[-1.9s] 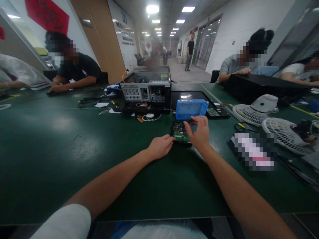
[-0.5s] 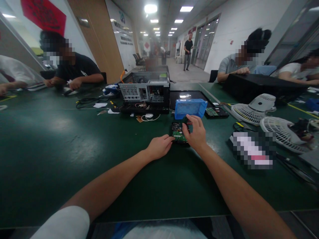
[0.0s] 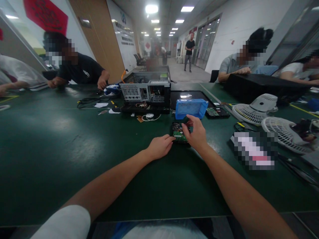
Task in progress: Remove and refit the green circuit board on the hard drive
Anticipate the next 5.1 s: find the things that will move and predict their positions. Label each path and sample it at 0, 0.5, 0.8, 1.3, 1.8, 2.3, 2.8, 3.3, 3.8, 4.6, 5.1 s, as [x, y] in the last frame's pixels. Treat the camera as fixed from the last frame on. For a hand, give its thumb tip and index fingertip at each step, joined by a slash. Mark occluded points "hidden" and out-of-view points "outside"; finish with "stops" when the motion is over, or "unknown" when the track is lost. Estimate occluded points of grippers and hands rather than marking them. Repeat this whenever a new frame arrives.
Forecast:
left hand: [172, 143]/[175, 138] [172, 143]/[175, 138] [172, 143]/[175, 139] [172, 143]/[175, 139] [173, 143]/[173, 141] [172, 142]/[172, 141] [171, 141]/[173, 139] [171, 141]/[172, 140] [170, 139]/[172, 138] [174, 135]/[176, 136] [174, 136]/[175, 137]

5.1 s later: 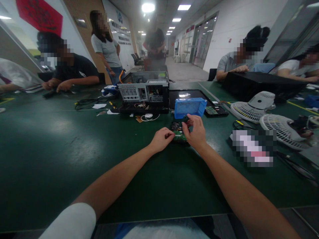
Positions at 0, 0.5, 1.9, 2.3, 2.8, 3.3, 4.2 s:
screwdriver with dark green handle: [185, 121] [185, 121] [197, 125] [196, 125] [193, 126] [195, 127] [197, 122]
left hand: [174, 135]/[175, 136] [174, 136]/[175, 136] [177, 143]/[180, 132] [174, 143]/[180, 135] [174, 145]/[177, 134] [177, 146]/[173, 131] [175, 145]/[174, 131]
right hand: [185, 124]/[187, 115] [185, 124]/[187, 115] [196, 125]/[197, 121] [194, 124]/[195, 119] [189, 126]/[190, 123] [191, 126]/[194, 127] [199, 113]/[196, 117]

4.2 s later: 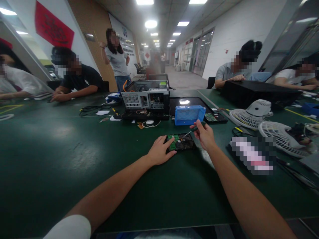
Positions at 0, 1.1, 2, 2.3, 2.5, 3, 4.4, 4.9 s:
hard drive with green circuit board: [181, 142] [185, 148] stops
screwdriver with dark green handle: [196, 129] [189, 131] [185, 129] stops
left hand: [176, 152]/[174, 138] [178, 158]/[179, 143] [178, 158]/[180, 143] [177, 155]/[179, 141] [177, 155]/[179, 141] [177, 155]/[178, 141] [174, 148]/[177, 141] [172, 146]/[176, 141]
right hand: [198, 120]/[195, 124] [185, 128]/[185, 127] [193, 122]/[184, 123] [191, 122]/[185, 124] [190, 123]/[185, 122] [188, 125]/[187, 126] [189, 124]/[186, 123] [191, 122]/[185, 123]

